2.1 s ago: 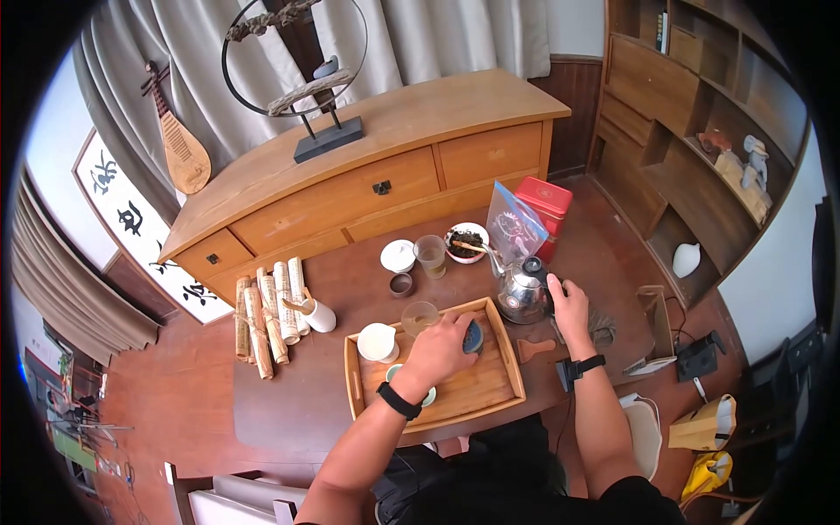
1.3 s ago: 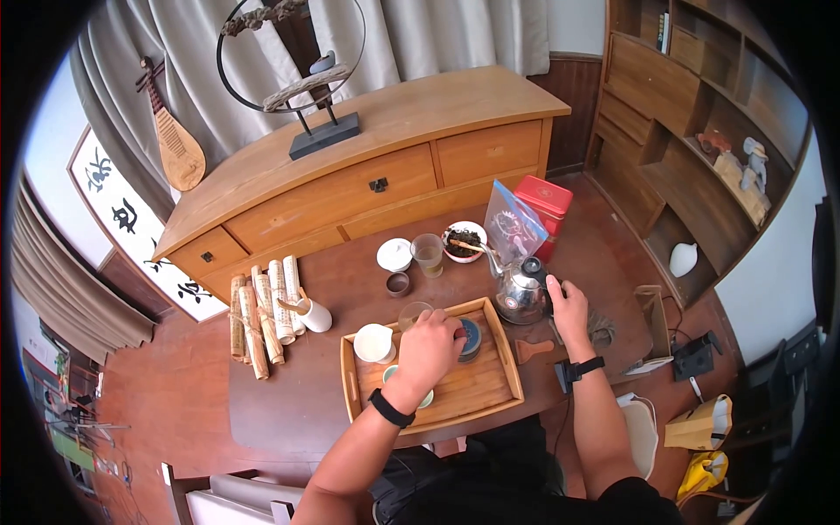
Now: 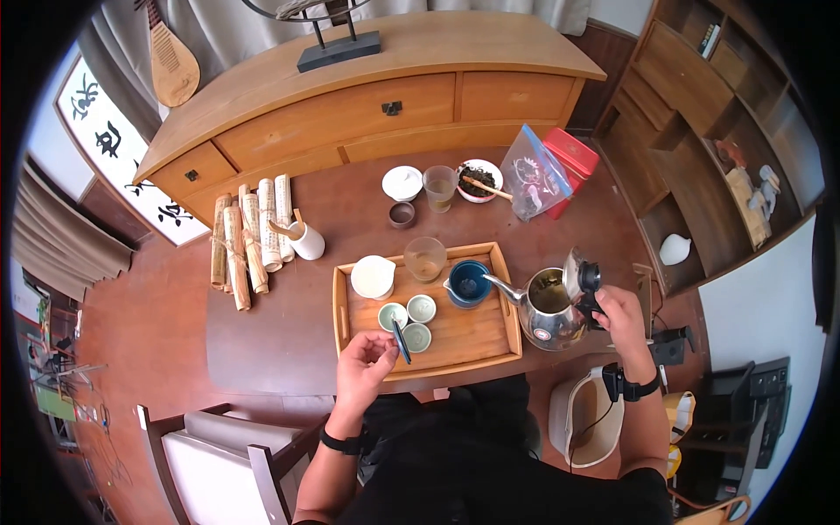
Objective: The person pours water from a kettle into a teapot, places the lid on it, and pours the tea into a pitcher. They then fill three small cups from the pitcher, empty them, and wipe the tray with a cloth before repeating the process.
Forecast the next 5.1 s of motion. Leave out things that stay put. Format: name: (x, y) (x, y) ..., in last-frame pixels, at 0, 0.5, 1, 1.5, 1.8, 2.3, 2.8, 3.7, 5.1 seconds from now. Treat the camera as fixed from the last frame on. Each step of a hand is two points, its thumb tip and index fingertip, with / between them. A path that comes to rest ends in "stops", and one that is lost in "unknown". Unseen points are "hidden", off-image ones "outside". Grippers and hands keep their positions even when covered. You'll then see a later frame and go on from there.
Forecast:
blue teapot lid with red knob: (402, 343) (400, 346) (403, 347) (404, 347) (404, 347) (407, 349) (409, 349) (414, 350) (419, 350)
left hand: (394, 348)/(391, 339) (394, 352)/(390, 343) (397, 353)/(392, 344) (397, 355)/(392, 345) (396, 356)/(392, 346) (399, 357)/(395, 347) (401, 358)/(397, 347) (408, 357)/(403, 348) (411, 359)/(407, 348)
right hand: (597, 289)/(593, 313) (578, 296)/(589, 315) stops

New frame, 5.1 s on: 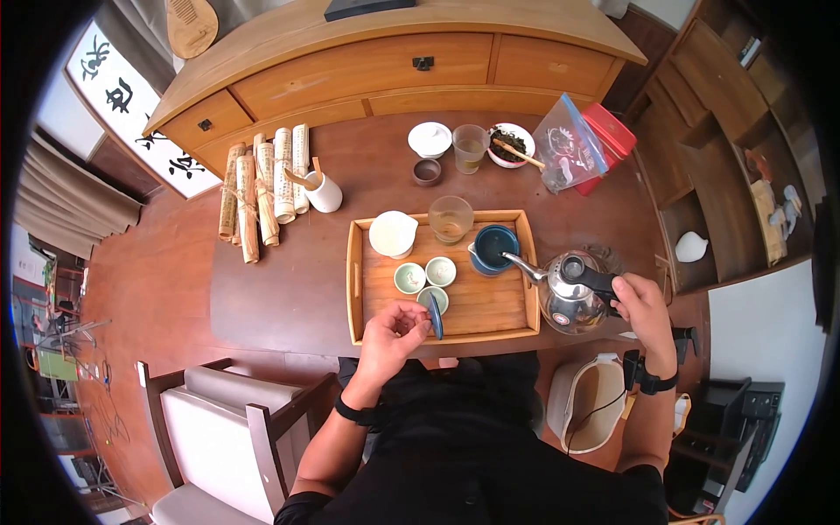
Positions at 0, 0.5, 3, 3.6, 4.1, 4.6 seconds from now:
right hand: (613, 277)/(617, 306) (621, 260)/(611, 288) stops

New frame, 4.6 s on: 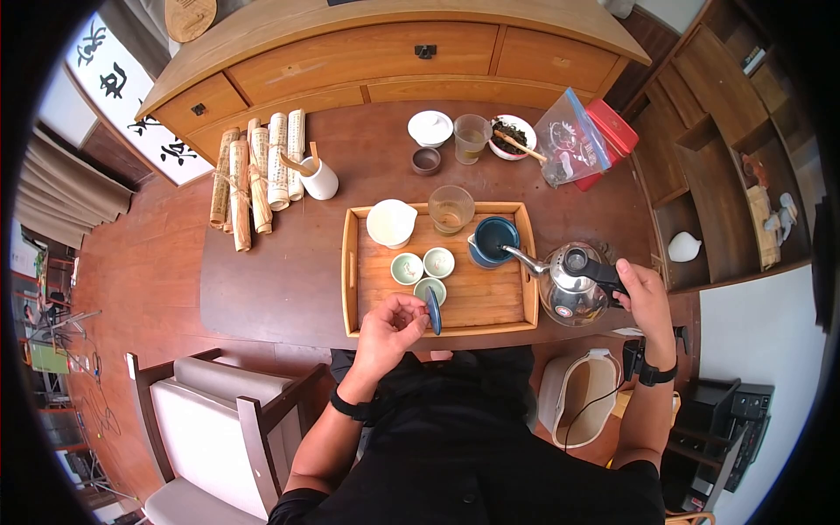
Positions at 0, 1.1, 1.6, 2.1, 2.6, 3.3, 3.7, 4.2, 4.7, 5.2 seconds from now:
stainless steel gooseneck kettle: (575, 283) (574, 283) (576, 279) (578, 224) (566, 214) stops
blue teapot lid with red knob: (433, 311) (432, 312) (431, 314) (463, 273) (502, 236) (499, 239) stops
left hand: (426, 318)/(422, 306) (424, 320)/(421, 308) (423, 321)/(420, 310) (459, 282)/(455, 267) (499, 239)/(503, 223) (453, 247)/(452, 224) (341, 287)/(338, 275) (381, 288)/(376, 273) (386, 298)/(385, 291) (388, 300)/(387, 297)
right hand: (620, 259)/(610, 283) (619, 259)/(608, 283) (626, 254)/(615, 282) (628, 226)/(612, 234) (614, 238)/(618, 235) (566, 277)/(569, 272) (562, 276)/(565, 272) (537, 267)/(551, 247) (486, 263)/(498, 217) (487, 259)/(504, 224)

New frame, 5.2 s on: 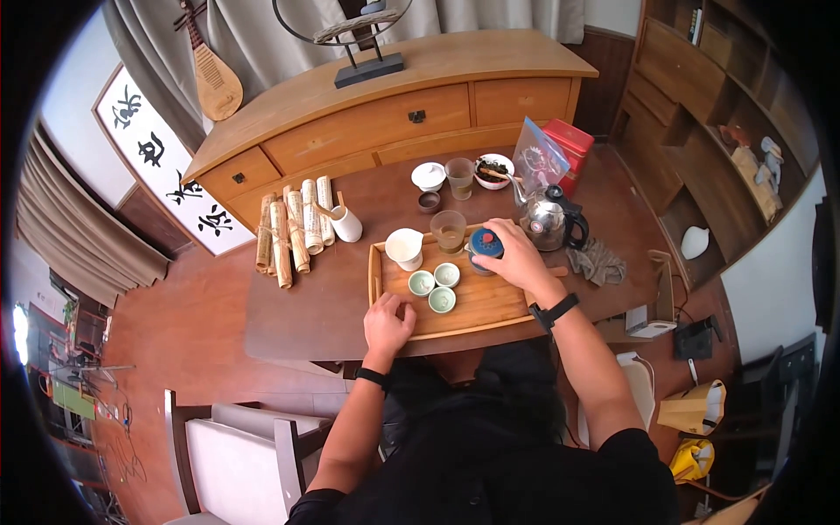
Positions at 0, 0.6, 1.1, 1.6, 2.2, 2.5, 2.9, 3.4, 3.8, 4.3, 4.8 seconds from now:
blue teapot lid with red knob: (487, 243) (499, 225) (516, 243) (516, 247) stops
right hand: (479, 256)/(487, 226) (501, 219)/(504, 217) (525, 236)/(516, 236) (525, 241)/(516, 240) stops

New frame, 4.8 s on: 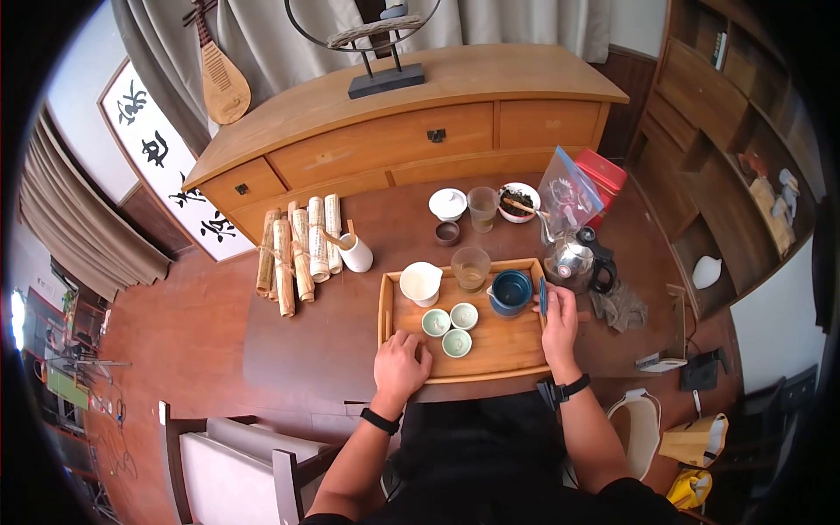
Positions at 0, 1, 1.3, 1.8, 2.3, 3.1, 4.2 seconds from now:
blue teapot lid with red knob: (542, 297) (543, 300) (541, 299) (543, 300) (541, 300) (544, 297) (516, 279)
right hand: (551, 293)/(544, 285) (552, 294)/(545, 288) (553, 292)/(545, 286) (553, 294)/(545, 287) (551, 293)/(542, 287) (554, 292)/(544, 288) (515, 280)/(524, 268)

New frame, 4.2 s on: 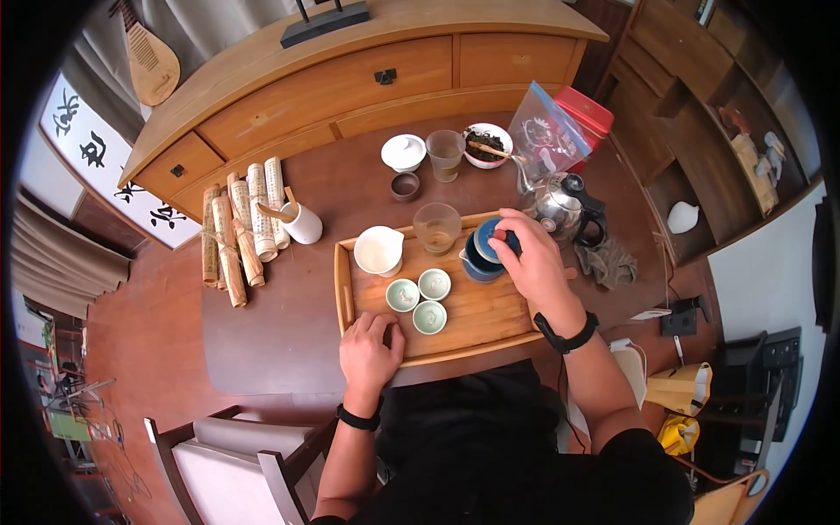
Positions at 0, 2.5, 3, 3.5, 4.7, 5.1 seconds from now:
blue teapot lid with red knob: (495, 240) (506, 223) (505, 229) (508, 224) stops
blue ceramic teapot infuser: (486, 253) (495, 238) stops
right hand: (494, 242)/(504, 227) (495, 243)/(508, 214) (493, 249)/(507, 220) (494, 245)/(508, 214) stops

